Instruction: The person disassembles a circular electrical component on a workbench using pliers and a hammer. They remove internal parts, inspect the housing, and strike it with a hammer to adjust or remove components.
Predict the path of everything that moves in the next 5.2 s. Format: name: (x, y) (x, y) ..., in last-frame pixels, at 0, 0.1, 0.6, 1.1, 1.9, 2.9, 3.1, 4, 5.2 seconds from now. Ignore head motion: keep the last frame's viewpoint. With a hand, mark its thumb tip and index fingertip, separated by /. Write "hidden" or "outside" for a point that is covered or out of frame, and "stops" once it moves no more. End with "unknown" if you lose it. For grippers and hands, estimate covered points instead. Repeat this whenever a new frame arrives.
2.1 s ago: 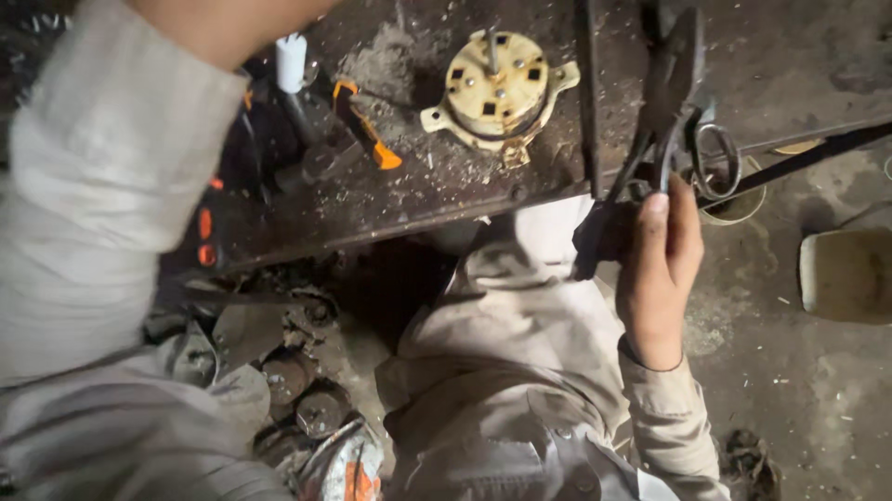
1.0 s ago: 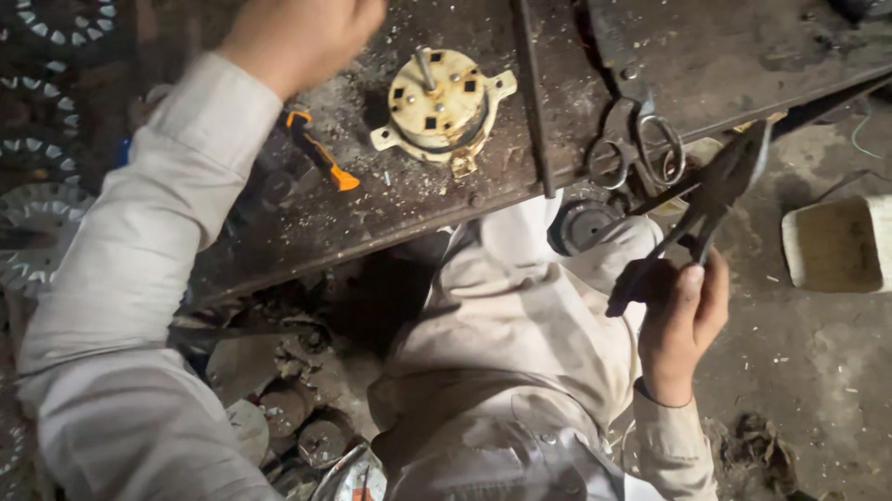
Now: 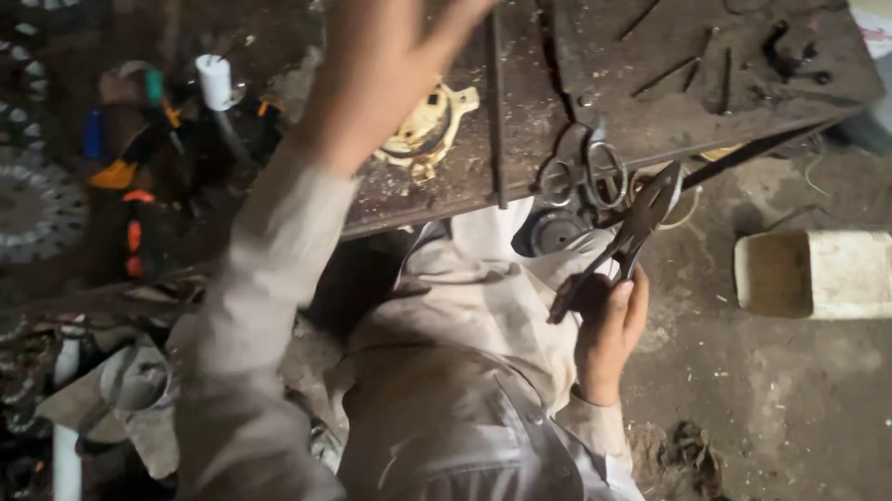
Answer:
dark metal pliers: (630, 234) (606, 213) (578, 183) (521, 130) (510, 94) (490, 95) stops
cream motor cover with rotor and shaft: (421, 118) (421, 118) (319, 28) (310, 99) (314, 98) (376, 120) (382, 133) (416, 145) (656, 206)
right hand: (622, 285)/(615, 250) (587, 269)/(589, 231) (536, 257)/(554, 226) (534, 186)/(528, 174) (513, 115)/(528, 113) (363, 180)/(406, 117) (388, 202)/(386, 136) (407, 184)/(440, 151) (702, 238)/(702, 217)

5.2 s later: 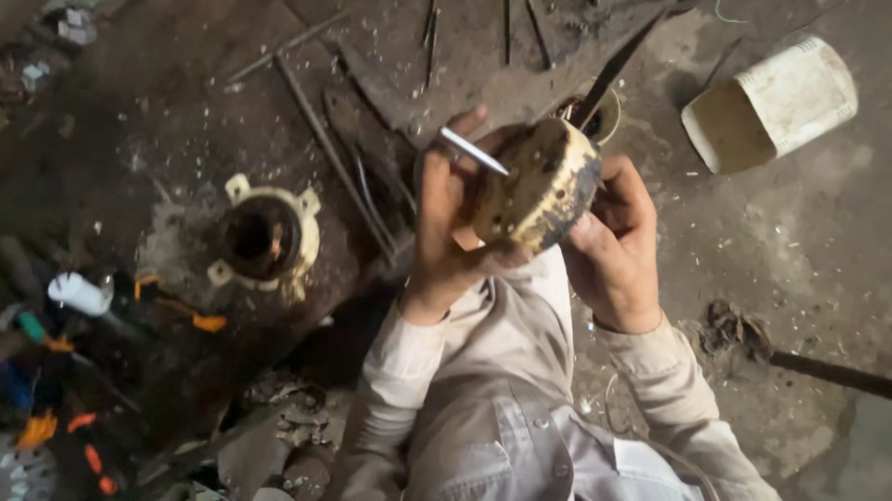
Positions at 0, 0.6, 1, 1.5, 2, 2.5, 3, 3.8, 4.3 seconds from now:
cream motor cover with rotor and shaft: (541, 186) outside hidden hidden hidden hidden hidden hidden hidden
left hand: (532, 260)/(471, 114) outside unknown
right hand: (581, 220)/(580, 187) outside unknown

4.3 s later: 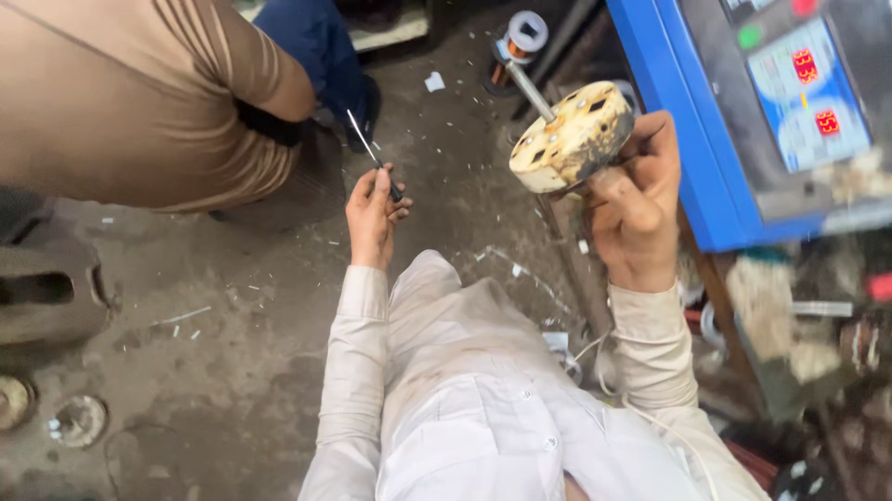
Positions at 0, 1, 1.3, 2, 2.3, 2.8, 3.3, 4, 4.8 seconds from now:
cream motor cover with rotor and shaft: (573, 138) outside outside outside outside (400, 210) (340, 479) outside outside
thin black-handled screwdriver: (378, 164) outside outside hidden hidden hidden hidden hidden hidden
left hand: (383, 176)/(388, 169) outside outside outside outside (425, 249)/(412, 258) outside outside outside
right hand: (603, 177)/(625, 137) outside outside outside outside (402, 173)/(386, 196) (311, 488)/(322, 483) outside outside

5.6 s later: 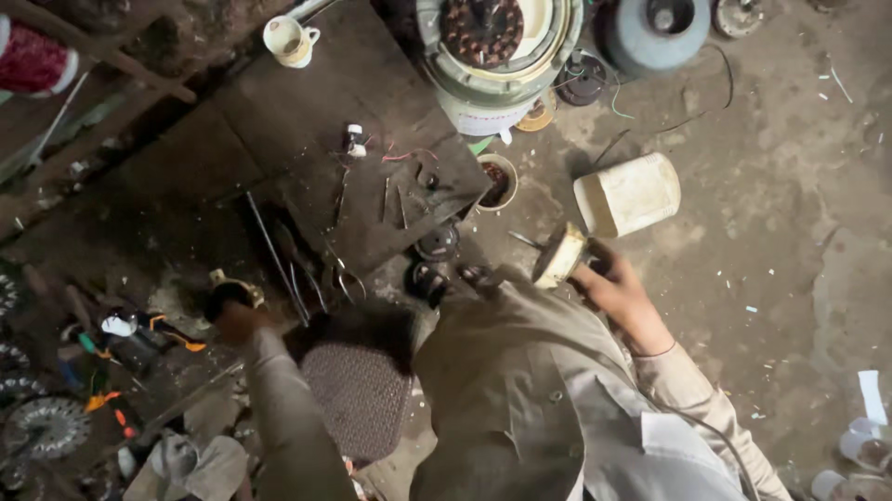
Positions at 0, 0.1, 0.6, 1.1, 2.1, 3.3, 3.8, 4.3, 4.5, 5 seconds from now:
dark metal pliers: (297, 262) (297, 262) (297, 262) (297, 262) (304, 236) (249, 272) (212, 285) (235, 284) (227, 219) (262, 243)
cream motor cover with rotor and shaft: (560, 256) (562, 252) (425, 218) (279, 143) (268, 153) stops
cream cup-shaped motor housing: (240, 299) (240, 299) (240, 290) (252, 285) (244, 270) (245, 252) (248, 257) (263, 257) (256, 263) (253, 244)
stator with four-tab mounting ring: (230, 302) (230, 302) (233, 290) (239, 290) (244, 293) (235, 272) (241, 276) (255, 277) (249, 284) (257, 287)
left hand: (262, 298)/(226, 294) (261, 296)/(225, 292) (265, 281)/(229, 282) (269, 277)/(242, 284) (226, 299)/(242, 278) (232, 279)/(250, 264) (230, 288)/(248, 273) (253, 285)/(263, 276) (244, 278)/(254, 271) (252, 295)/(263, 287)
right hand: (568, 264)/(572, 242) (568, 258)/(568, 240) (441, 211)/(441, 224) (276, 122)/(286, 135) (309, 267)/(325, 246) (313, 285)/(290, 258) (274, 297)/(269, 279) (296, 294)/(278, 278) (287, 250)/(299, 248) (307, 258)/(312, 253)

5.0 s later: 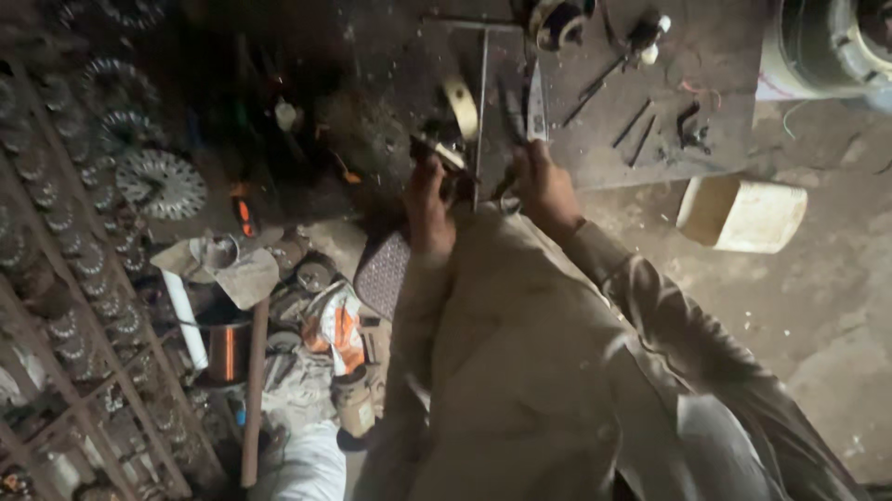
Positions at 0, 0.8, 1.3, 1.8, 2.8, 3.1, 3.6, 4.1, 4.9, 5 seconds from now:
cream cup-shaped motor housing: (459, 107) (480, 117) (534, 133) (560, 149) (556, 84) (568, 94) (586, 151) (631, 177) (679, 210) (671, 211)
stator with four-tab mounting ring: (442, 157) (459, 162) (489, 121) (472, 81) (434, 130) (428, 130) (417, 140) stops
left hand: (434, 164)/(440, 157) (416, 170)/(426, 147) (458, 131)/(469, 131) (458, 76)/(460, 71) (390, 108)/(412, 98) (385, 114)/(394, 108) (567, 117)/(574, 94) (620, 157)/(624, 120) (651, 196)/(669, 158) (651, 196)/(668, 157)
right hand: (520, 159)/(521, 154) (489, 142)/(483, 58) (500, 167)/(525, 97) (525, 179)/(564, 107) (509, 132)/(573, 25) (548, 104)/(571, 43) (627, 73)/(586, 89) (692, 115)/(660, 123) (676, 243)/(686, 218) (678, 241)/(684, 221)

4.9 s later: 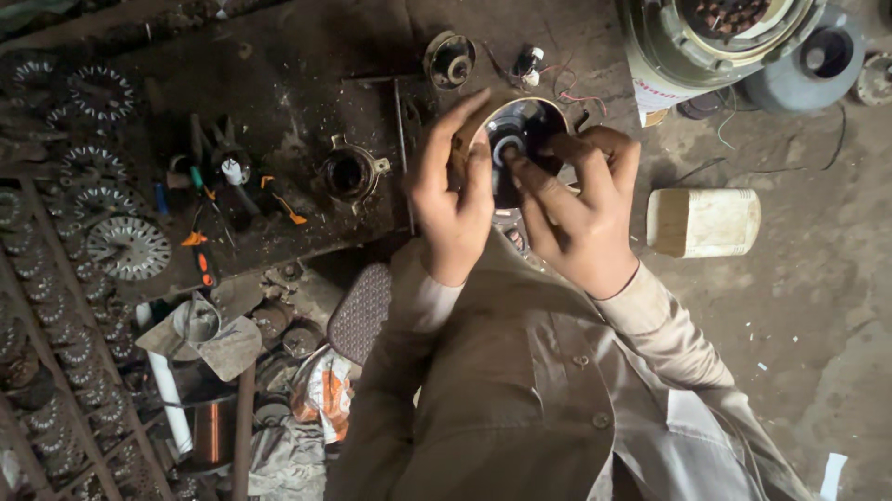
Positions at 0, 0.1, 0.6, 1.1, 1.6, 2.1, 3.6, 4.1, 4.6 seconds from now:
cream cup-shaped motor housing: (510, 150) (508, 154) (517, 155) (534, 151) (553, 159) (507, 164) (457, 124) (529, 141) (564, 176)
left hand: (479, 139)/(476, 101) (483, 142)/(480, 103) (486, 139)/(484, 110) (522, 163)/(523, 146) (537, 166)/(537, 157) (512, 179)/(492, 161) (302, 119)/(298, 122) (505, 163)/(517, 145) (536, 180)/(543, 171)
right hand: (528, 185)/(514, 154) (532, 185)/(519, 160) (549, 166)/(565, 136) (574, 154)/(570, 124) (556, 181)/(586, 143) (516, 179)/(525, 145) (484, 136)/(492, 119) (526, 162)/(552, 140) (567, 199)/(596, 180)

